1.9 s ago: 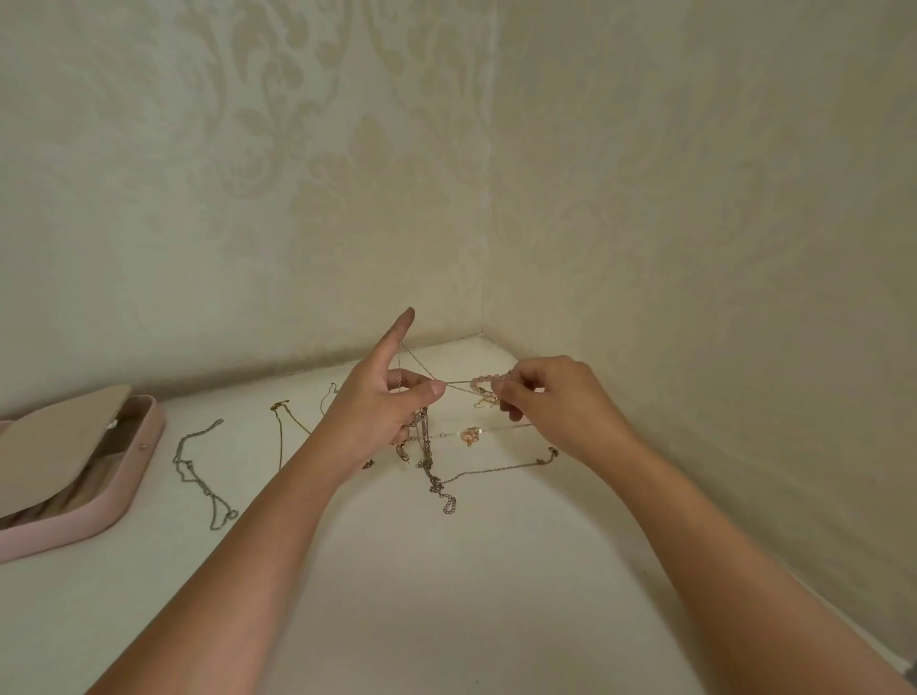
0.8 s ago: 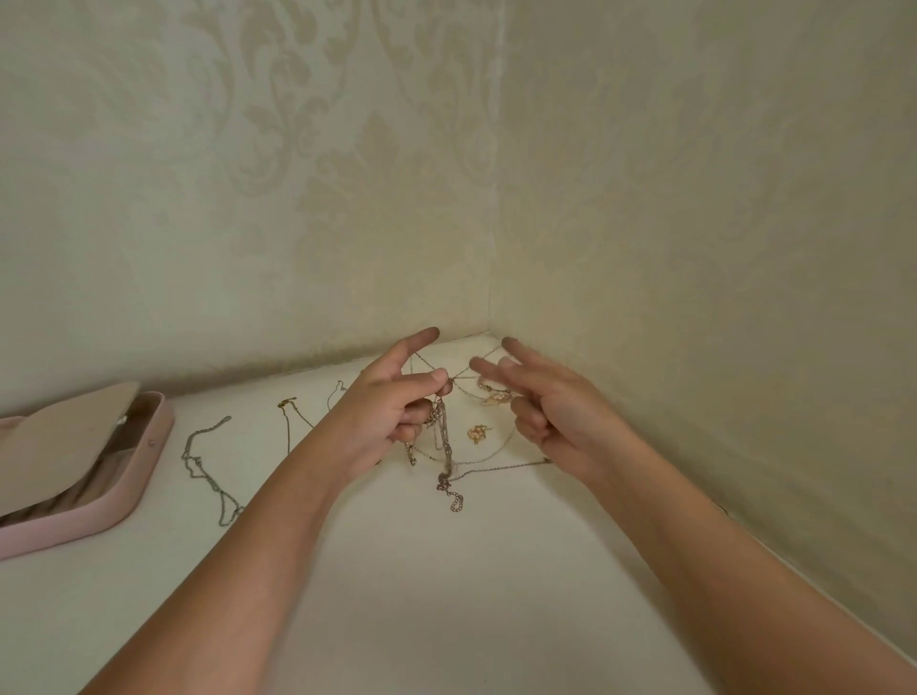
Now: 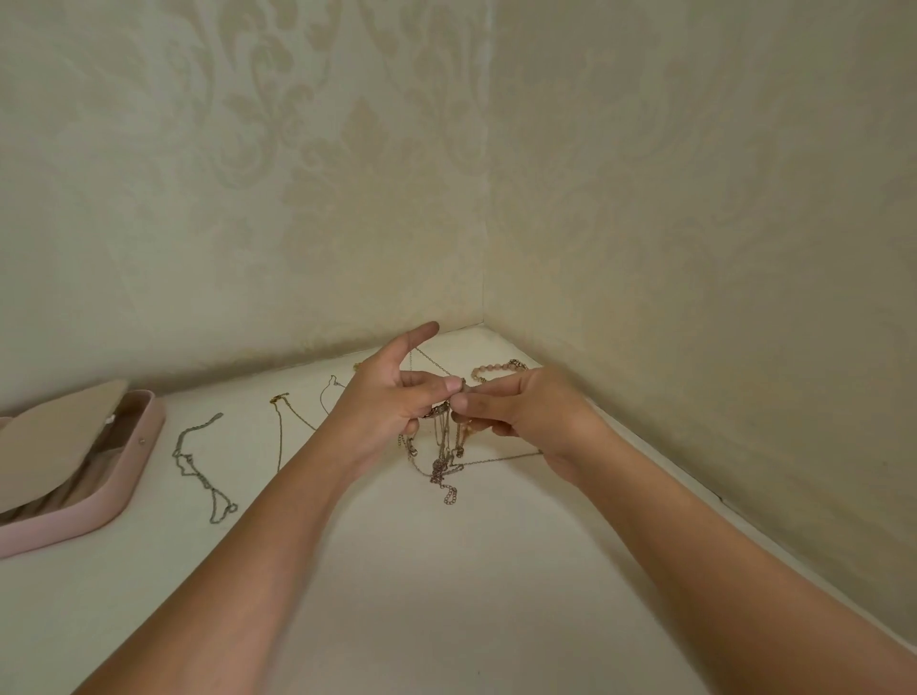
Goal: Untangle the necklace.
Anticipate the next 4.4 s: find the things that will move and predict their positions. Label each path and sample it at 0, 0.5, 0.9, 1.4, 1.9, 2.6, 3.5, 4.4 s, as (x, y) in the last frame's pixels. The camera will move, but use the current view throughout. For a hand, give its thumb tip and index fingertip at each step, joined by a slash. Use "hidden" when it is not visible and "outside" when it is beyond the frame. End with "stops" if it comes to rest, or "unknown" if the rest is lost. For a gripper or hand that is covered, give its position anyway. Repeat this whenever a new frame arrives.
left hand: (461, 379)/(442, 321) (462, 397)/(460, 334) (454, 383)/(448, 308) (466, 376)/(445, 300) (428, 382)/(438, 297) (430, 384)/(458, 328) (450, 372)/(427, 321) (442, 376)/(461, 339)
right hand: (447, 399)/(451, 406) (456, 396)/(456, 396) (468, 405)/(460, 381) (472, 388)/(463, 375) (473, 381)/(472, 349) (452, 383)/(470, 370) (466, 360)/(470, 362) (485, 334)/(457, 341)

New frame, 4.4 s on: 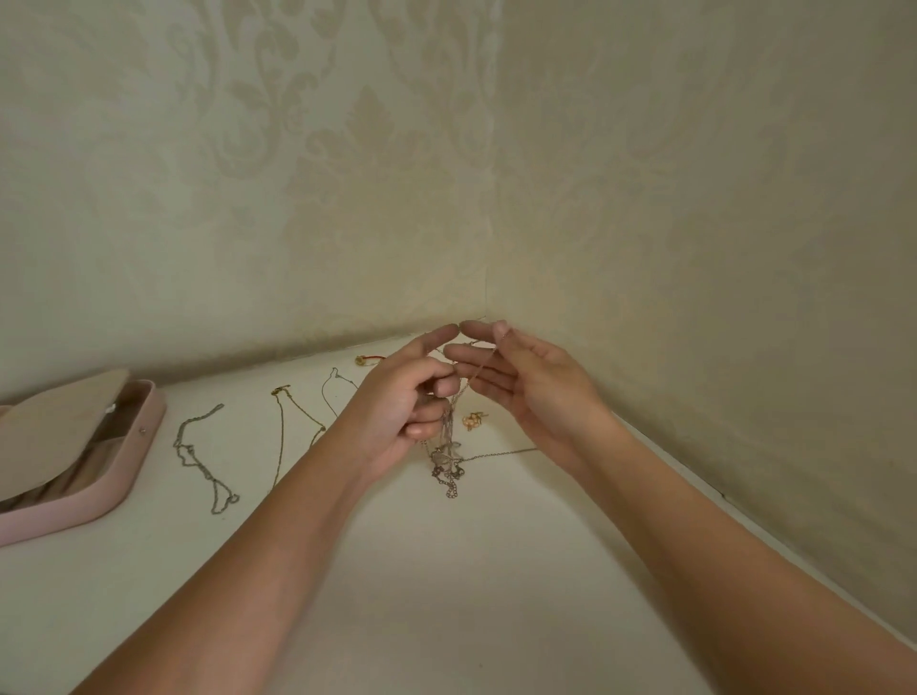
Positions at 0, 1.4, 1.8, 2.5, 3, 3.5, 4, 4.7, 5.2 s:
tangled bunch of chain necklaces: (449, 441) (451, 431) (447, 428) (449, 430) (448, 438) (462, 426) (466, 412) (449, 430) (458, 424)
left hand: (446, 369)/(465, 333) (465, 365)/(431, 282) (452, 382)/(423, 272) (447, 390)/(427, 268) (460, 390)/(451, 271) (454, 394)/(458, 273) (456, 397)/(483, 303) (481, 379)/(473, 381) (483, 371)/(481, 371)
right hand: (490, 327)/(461, 334) (478, 358)/(479, 378) (479, 380)/(481, 390) (475, 361)/(470, 366) (467, 385)/(456, 395) (491, 354)/(481, 359) (538, 313)/(534, 318) (504, 341)/(509, 270) (493, 349)/(531, 299)

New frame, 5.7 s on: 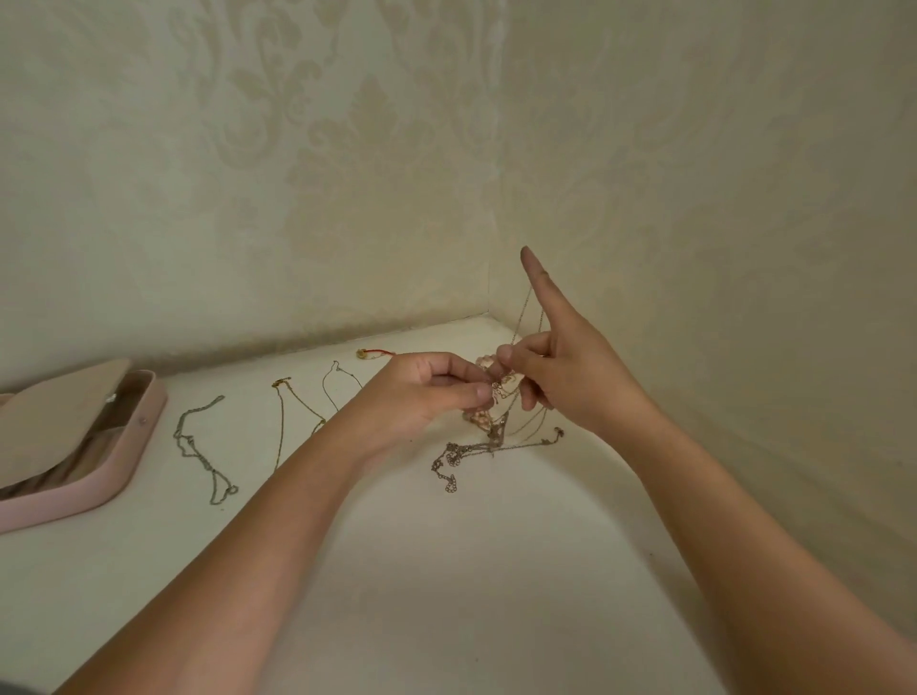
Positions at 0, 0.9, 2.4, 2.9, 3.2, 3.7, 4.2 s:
tangled bunch of chain necklaces: (494, 424) (502, 433) (483, 437) (465, 411) (480, 431) (477, 437) (474, 428)
left hand: (491, 394)/(492, 389) (491, 381)/(491, 390) (445, 335)/(432, 352) (367, 292)/(350, 324) (422, 302)/(424, 338) (502, 374)/(498, 364) (483, 350)/(474, 361)
right hand: (498, 348)/(522, 242) (492, 355)/(525, 263) (500, 361)/(494, 359) (505, 345)/(496, 347) (493, 345)/(486, 332) (487, 347)/(481, 339) (495, 342)/(493, 349)

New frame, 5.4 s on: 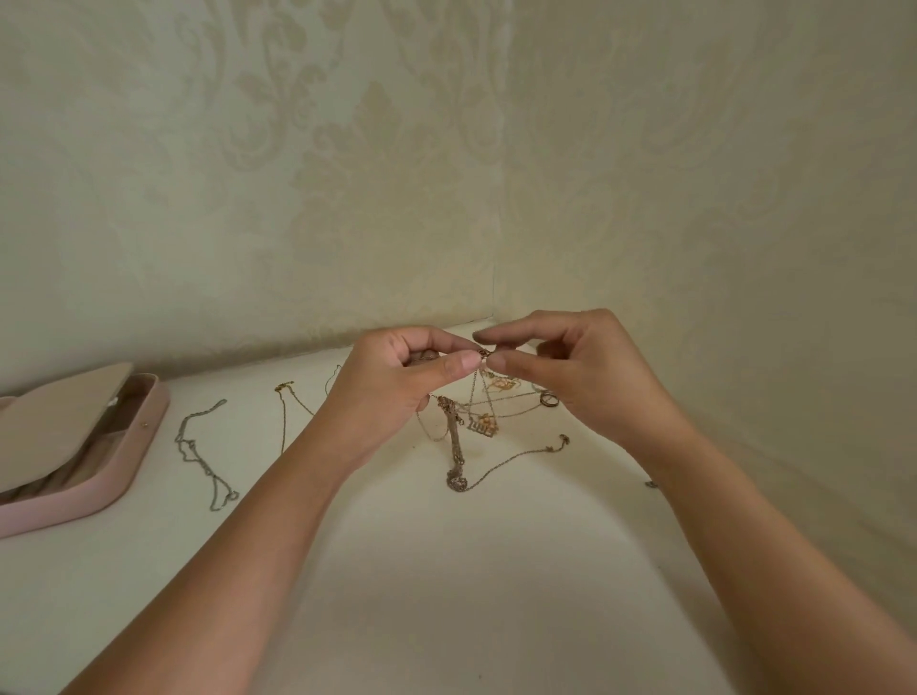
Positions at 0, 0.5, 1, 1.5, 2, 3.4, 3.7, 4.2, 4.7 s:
tangled bunch of chain necklaces: (456, 423) (461, 420) (466, 425) (470, 442) (466, 414) (489, 469) (480, 468) (474, 449) (478, 404)
left hand: (484, 355)/(487, 354) (484, 357)/(487, 360) (474, 363)/(484, 366) (434, 328)/(440, 342) (331, 312)/(345, 339) (480, 416)/(491, 423) (481, 400)/(486, 410) (454, 346)/(442, 385) (453, 346)/(443, 375)
right hand: (489, 359)/(479, 342) (488, 364)/(489, 361) (487, 360)/(494, 361) (532, 304)/(534, 323) (605, 293)/(593, 318) (607, 451)/(608, 457) (478, 461)/(476, 453) (476, 422)/(458, 420) (499, 353)/(490, 348)

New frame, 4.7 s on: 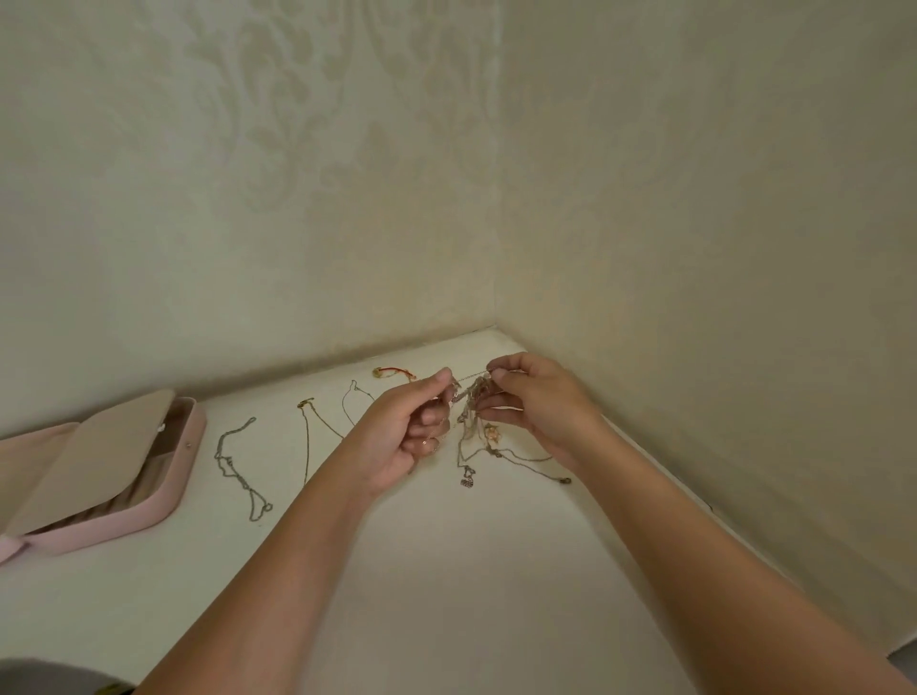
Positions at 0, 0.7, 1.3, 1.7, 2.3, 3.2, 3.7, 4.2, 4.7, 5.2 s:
tangled bunch of chain necklaces: (476, 423) (491, 428) (513, 427) (508, 402) (478, 398) (498, 472) (485, 440) (457, 436) (482, 472) (485, 490)
left hand: (451, 374)/(443, 399) (479, 404)/(461, 389) (403, 387)/(384, 394) (391, 424)/(401, 385) (380, 382)/(364, 401) (482, 416)/(480, 434) (452, 406)/(504, 415) (349, 342)/(430, 349) (388, 394)/(426, 358) (405, 393)/(429, 368)
right hand: (495, 373)/(486, 370) (479, 365)/(481, 377) (518, 363)/(521, 378) (582, 299)/(603, 331) (573, 327)/(537, 345) (499, 415)/(462, 407) (529, 321)/(524, 362) (553, 325)/(575, 364) (543, 378)/(562, 396) (511, 369)/(489, 374)

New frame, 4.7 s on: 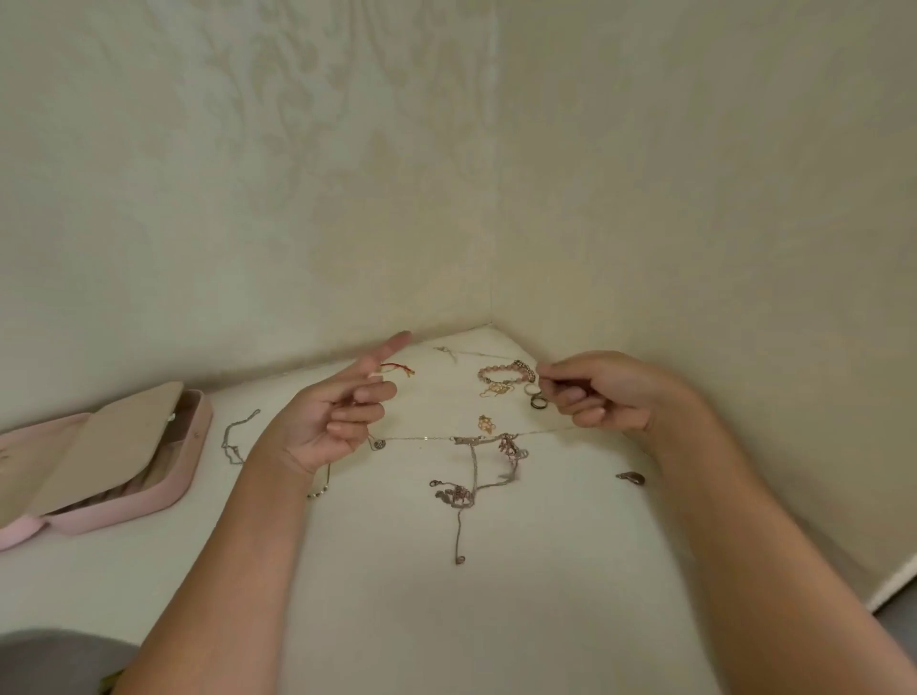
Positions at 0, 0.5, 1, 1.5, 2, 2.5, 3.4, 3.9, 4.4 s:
tangled bunch of chain necklaces: (476, 459) (479, 479) (472, 479) (472, 474) (466, 454) (461, 445) (453, 416) (441, 416) (439, 425)
left hand: (388, 386)/(423, 352) (403, 386)/(427, 362) (504, 482)/(496, 467) (473, 465)/(481, 471) (440, 432)/(466, 440) (435, 415)/(472, 408) (464, 388)/(443, 389) (429, 363)/(429, 380) (450, 361)/(439, 385)
right hand: (534, 371)/(551, 388) (505, 364)/(484, 368) (498, 484)/(515, 469) (492, 452)/(498, 440) (493, 421)/(484, 419) (477, 394)/(483, 393) (498, 349)/(512, 369) (491, 347)/(486, 357) (482, 374)/(482, 378)

